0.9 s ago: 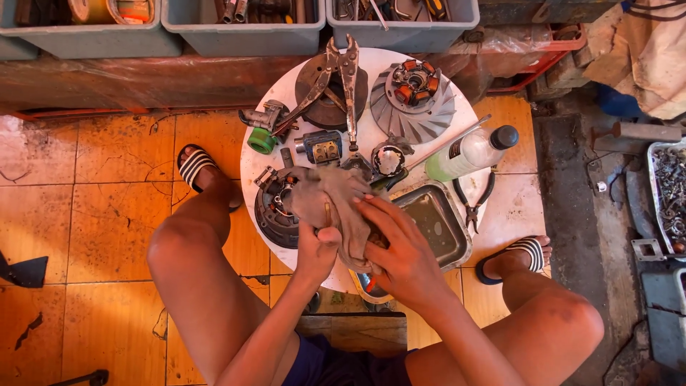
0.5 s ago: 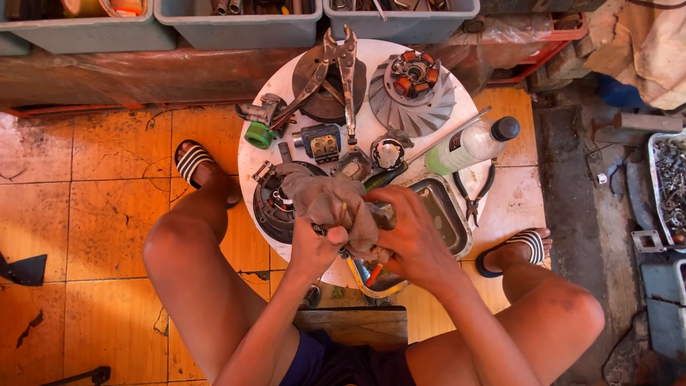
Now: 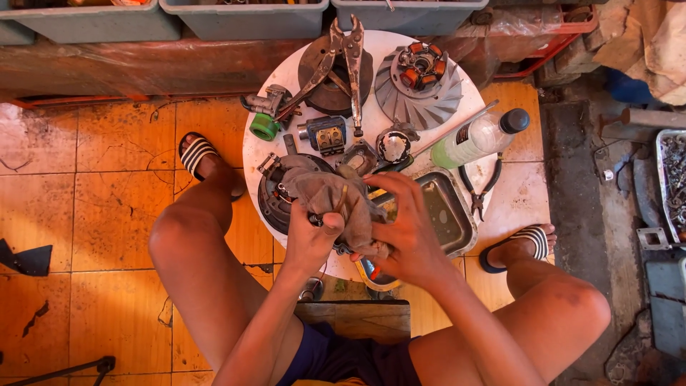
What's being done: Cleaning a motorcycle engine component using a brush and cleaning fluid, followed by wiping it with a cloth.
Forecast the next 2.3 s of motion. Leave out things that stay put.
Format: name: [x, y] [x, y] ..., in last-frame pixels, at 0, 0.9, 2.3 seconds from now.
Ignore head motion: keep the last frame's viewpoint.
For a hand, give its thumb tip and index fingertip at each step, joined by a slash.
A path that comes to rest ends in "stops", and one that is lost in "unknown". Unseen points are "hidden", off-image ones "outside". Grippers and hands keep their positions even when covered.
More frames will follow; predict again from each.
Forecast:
gray-brown wiping cloth: [339, 205] [348, 203] [363, 204]
small dark metal engine component: [330, 228] [338, 222] [346, 230]
left hand: [344, 215]/[334, 226] [329, 189]/[341, 209] [343, 170]/[365, 195]
right hand: [345, 253]/[349, 224] [350, 233]/[338, 221] [361, 233]/[354, 224]

